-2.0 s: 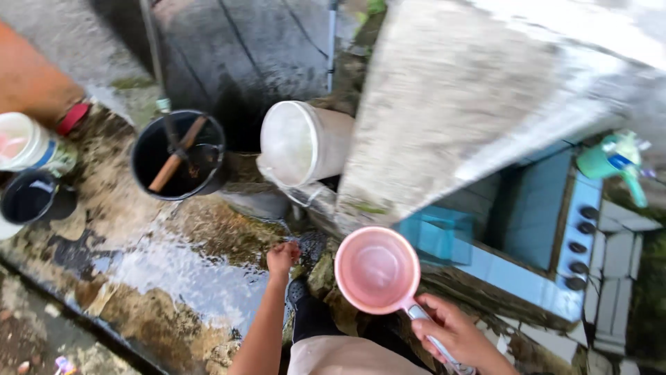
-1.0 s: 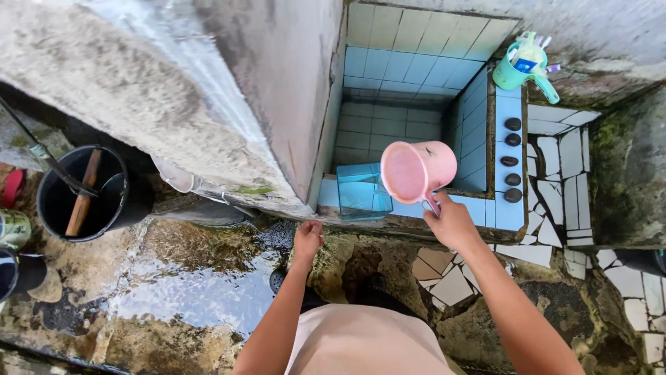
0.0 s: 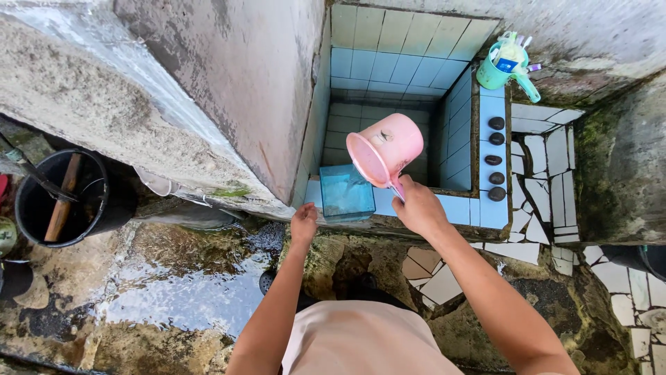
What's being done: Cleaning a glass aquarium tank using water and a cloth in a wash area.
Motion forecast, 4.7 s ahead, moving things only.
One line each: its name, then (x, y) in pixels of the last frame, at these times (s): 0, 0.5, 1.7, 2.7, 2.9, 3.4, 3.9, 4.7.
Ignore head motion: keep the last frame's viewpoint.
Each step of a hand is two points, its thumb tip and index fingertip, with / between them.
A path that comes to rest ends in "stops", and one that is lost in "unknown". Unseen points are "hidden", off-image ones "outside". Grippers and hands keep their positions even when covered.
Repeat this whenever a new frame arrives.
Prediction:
pink plastic water dipper: (385, 151) (370, 149) (370, 161) (383, 180) (431, 189) (439, 128) (419, 117) (419, 117)
left hand: (314, 208)/(314, 204) (313, 205)/(313, 201) (305, 205)/(304, 200) (297, 226)/(302, 225) (339, 212)/(343, 210) (380, 206)/(383, 209) (429, 191)/(431, 186) (615, 237)/(619, 232)
right hand: (395, 200)/(402, 186) (385, 203)/(390, 188) (380, 217)/(380, 200) (407, 226)/(398, 222) (454, 224)/(445, 215) (489, 150)/(495, 152) (537, 228)/(555, 226) outside

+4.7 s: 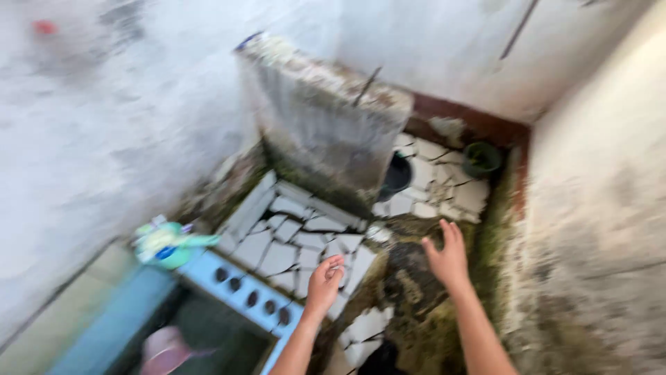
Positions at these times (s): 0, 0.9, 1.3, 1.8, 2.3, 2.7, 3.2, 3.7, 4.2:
clear glass aquarium tank: hidden outside outside outside outside outside outside (304, 42) (306, 39)
left hand: (342, 267)/(341, 255) outside outside outside outside outside (297, 28)/(282, 22) (290, 72)/(282, 63) (295, 71)/(284, 59)
right hand: (425, 238)/(444, 218) outside outside outside outside outside (360, 21)/(357, 14) (340, 52)/(335, 58) (338, 53)/(334, 57)

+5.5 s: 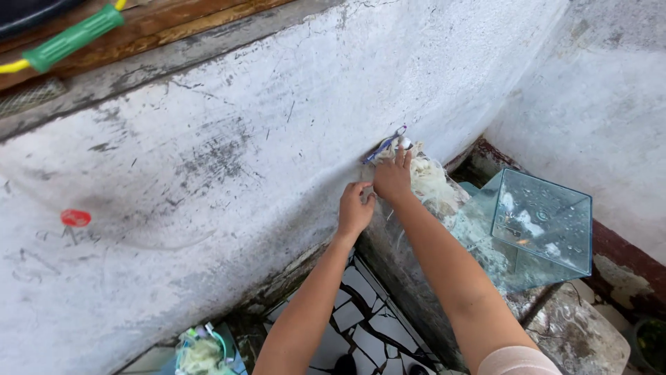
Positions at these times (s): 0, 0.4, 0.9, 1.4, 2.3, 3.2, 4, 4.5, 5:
clear glass aquarium tank: (526, 231) (526, 231) (526, 231) (526, 231) (513, 204) (506, 198) (504, 200) (494, 194) (502, 192)
off-white cleaning cloth: (395, 156) (422, 124) (492, 62) (583, 128) (512, 164) (503, 178) (510, 189) (491, 157) (494, 165)
left hand: (373, 194)/(370, 184) (396, 167)/(396, 155) (438, 144)/(437, 133) (597, 159)/(586, 110) (471, 169)/(474, 150) (466, 164)/(472, 147) (464, 160)/(472, 149) (456, 154)/(463, 143) (461, 155)/(469, 143)
right hand: (375, 177)/(381, 164) (430, 106)/(430, 106) (532, 53)/(538, 31) (654, 118)/(641, 107) (508, 181)/(507, 153) (498, 198)/(494, 169) (513, 206)/(499, 183) (483, 152)/(484, 137) (490, 182)/(478, 162)

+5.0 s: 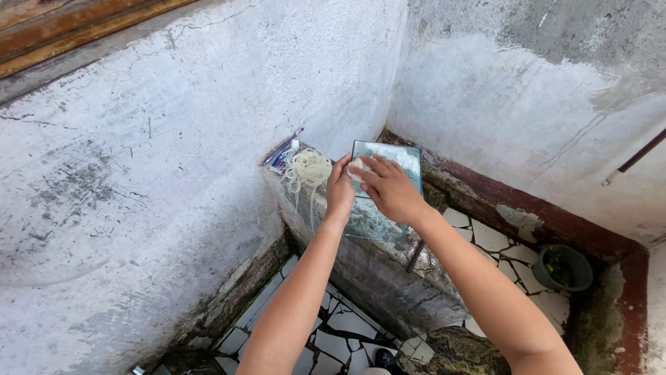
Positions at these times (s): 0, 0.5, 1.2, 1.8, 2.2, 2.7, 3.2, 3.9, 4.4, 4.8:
clear glass aquarium tank: (381, 192) (383, 195) (378, 201) (368, 196) (372, 197) (371, 198) (370, 199) (373, 206) (379, 200) (376, 198)
off-white cleaning cloth: (363, 170) (400, 174) (406, 174) (395, 173) (376, 184) (412, 136) (393, 161) (377, 173) (372, 174) (364, 151)
left hand: (346, 166)/(353, 155) (353, 170)/(358, 156) (347, 179)/(346, 165) (344, 171)/(340, 160) (340, 175)/(341, 163) (337, 178)/(339, 165) (334, 174)/(329, 171) (338, 167)/(332, 172) (327, 169)/(339, 170) (333, 166)/(338, 169)
right hand: (364, 184)/(351, 169) (394, 158)/(387, 144) (405, 170)/(393, 155) (392, 172)/(379, 159) (379, 198)/(366, 183) (409, 132)/(403, 116) (389, 168)/(377, 154) (382, 188)/(371, 174) (371, 188)/(354, 172) (367, 159)/(355, 144)

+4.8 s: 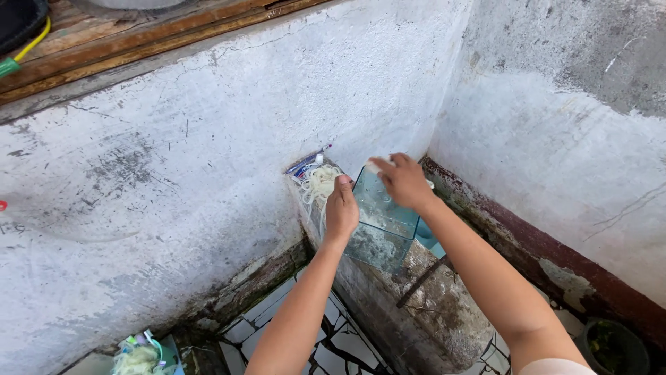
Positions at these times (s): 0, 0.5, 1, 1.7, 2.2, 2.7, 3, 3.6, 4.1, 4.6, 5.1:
clear glass aquarium tank: (382, 217) (386, 214) (384, 214) (386, 214) (384, 212) (386, 212) (385, 210) (384, 209) (384, 210) (388, 208) (395, 206)
off-white cleaning cloth: (379, 168) (368, 185) (394, 152) (375, 171) (392, 150) (373, 168) (389, 158) (427, 155) (391, 164) (406, 182) (408, 210)
left hand: (343, 178)/(351, 180) (342, 176)/(353, 180) (345, 177)/(352, 182) (348, 175)/(354, 179) (348, 175)/(353, 179) (349, 174)/(353, 177) (349, 174)/(353, 178) (349, 173)/(356, 167) (351, 174)/(362, 174) (344, 170)/(367, 168) (359, 171)/(373, 170)
right hand: (380, 176)/(371, 159) (364, 205)/(352, 185) (395, 158)/(396, 140) (377, 178)/(374, 159) (391, 158)/(392, 146) (368, 181)/(366, 165) (386, 164)/(388, 153) (426, 163)/(426, 144) (389, 174)/(387, 158) (375, 190)/(371, 174) (410, 225)/(396, 208)

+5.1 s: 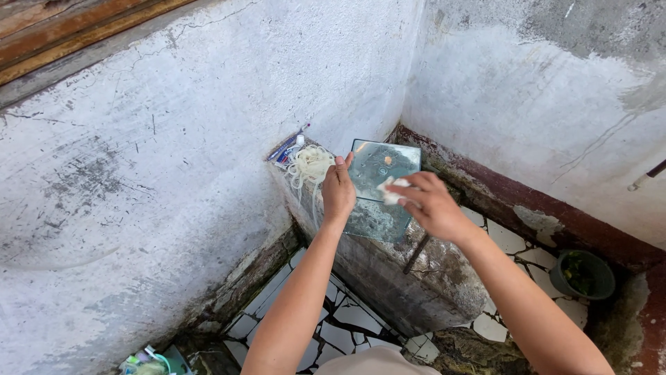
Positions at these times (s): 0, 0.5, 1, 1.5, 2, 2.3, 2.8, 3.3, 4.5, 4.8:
clear glass aquarium tank: (382, 190) (381, 192) (386, 192) (384, 195) (382, 207) (373, 211) (391, 210) (405, 207) (398, 203) (389, 204)
off-white cleaning cloth: (395, 191) (386, 180) (424, 164) (401, 168) (426, 183) (423, 197) (450, 198) (457, 187) (390, 181) (375, 159)
left hand: (341, 159)/(355, 157) (343, 161)/(354, 157) (353, 165)/(356, 157) (361, 171)/(356, 154) (364, 187)/(351, 170) (390, 219)/(339, 177) (378, 199)/(361, 173) (378, 189)/(377, 169) (403, 224)/(357, 162) (395, 223)/(352, 167)
right hand: (400, 206)/(384, 190) (387, 191)/(381, 172) (419, 169)/(420, 151) (397, 180)/(391, 163) (422, 165)/(423, 154) (425, 170)/(417, 170) (451, 169)/(434, 168) (464, 157)/(453, 148) (390, 196)/(382, 176) (371, 168)/(364, 150)

